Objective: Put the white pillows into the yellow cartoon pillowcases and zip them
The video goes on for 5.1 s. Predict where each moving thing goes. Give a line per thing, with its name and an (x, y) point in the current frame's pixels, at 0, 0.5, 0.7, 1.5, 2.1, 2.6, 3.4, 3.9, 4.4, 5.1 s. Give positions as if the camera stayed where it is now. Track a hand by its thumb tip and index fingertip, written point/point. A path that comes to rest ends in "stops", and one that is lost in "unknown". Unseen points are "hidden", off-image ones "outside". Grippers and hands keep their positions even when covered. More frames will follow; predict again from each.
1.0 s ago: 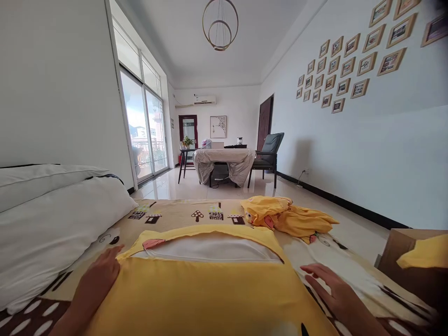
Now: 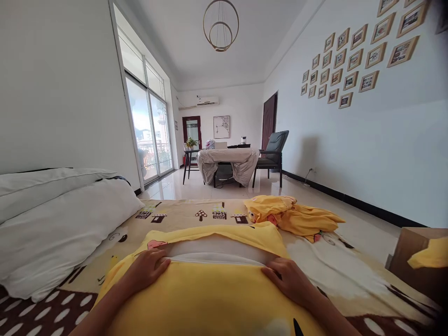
yellow cartoon pillowcase: (214, 285) (207, 263) (206, 269) (201, 259) (195, 247) (193, 246) (195, 243) (195, 241) (189, 257) (196, 245)
white pillow: (214, 254) (208, 235) (206, 249) (199, 241) (198, 265) (193, 269) (204, 266) (172, 262) (175, 239) (190, 258)
left hand: (169, 258)/(162, 269) (154, 224)/(154, 219) (161, 246)/(161, 249) (141, 223)/(143, 231) (134, 267)/(138, 272) (131, 273)/(136, 273) (176, 275)/(190, 268) (232, 283)/(238, 260) (233, 233)/(232, 237) (254, 283)/(254, 282)
right hand: (263, 265)/(274, 280) (257, 231)/(257, 219) (252, 242)/(258, 248) unknown

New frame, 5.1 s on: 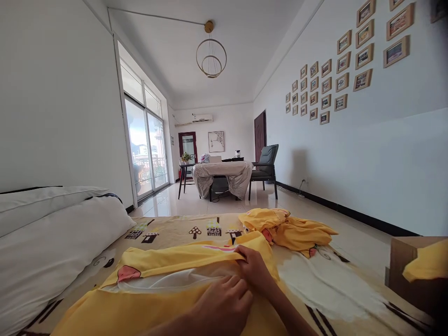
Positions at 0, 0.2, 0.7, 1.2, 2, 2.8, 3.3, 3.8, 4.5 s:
yellow cartoon pillowcase: (186, 266) (187, 262) (198, 260) (199, 263) (199, 262) (199, 259) (197, 260) (198, 261) (196, 264)
white pillow: (178, 281) (173, 281) (169, 281) (174, 291) (174, 286) (170, 294) (170, 295) stops
left hand: (244, 307)/(244, 305) (250, 299)/(253, 286) (253, 285)/(253, 279) (257, 294)/(253, 290) (253, 263)/(260, 255) (254, 268)/(256, 250) (255, 269)/(259, 258) (254, 267)/(258, 251) (255, 280)/(259, 279)
right hand: (237, 258)/(232, 260) (241, 258)/(236, 257) (265, 259)/(255, 257) (250, 251)/(247, 247) (255, 251)/(251, 246) (261, 253)/(254, 248) (253, 251)/(250, 245) (251, 251)/(249, 244) (257, 254)/(251, 241)

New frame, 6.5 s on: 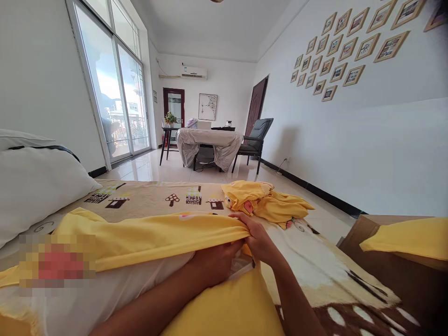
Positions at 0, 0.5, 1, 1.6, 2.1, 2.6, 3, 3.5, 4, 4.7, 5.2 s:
left hand: (229, 254)/(245, 235) (233, 253)/(245, 237) (231, 251)/(238, 230) (229, 252)/(239, 229) (229, 252)/(240, 230) (230, 249)/(239, 228) (229, 250)/(240, 233) (227, 249)/(242, 228) (229, 249)/(240, 229) (229, 249)/(241, 228) (229, 248)/(237, 225)
right hand: (245, 236)/(227, 217) (244, 238)/(227, 220) (240, 236)/(232, 223) (241, 232)/(233, 226) (241, 233)/(232, 221) (239, 234)/(232, 227) (240, 236)/(236, 236) (236, 233)/(230, 226) (239, 233)/(233, 228) (238, 233)/(233, 229) (236, 232)/(230, 223)

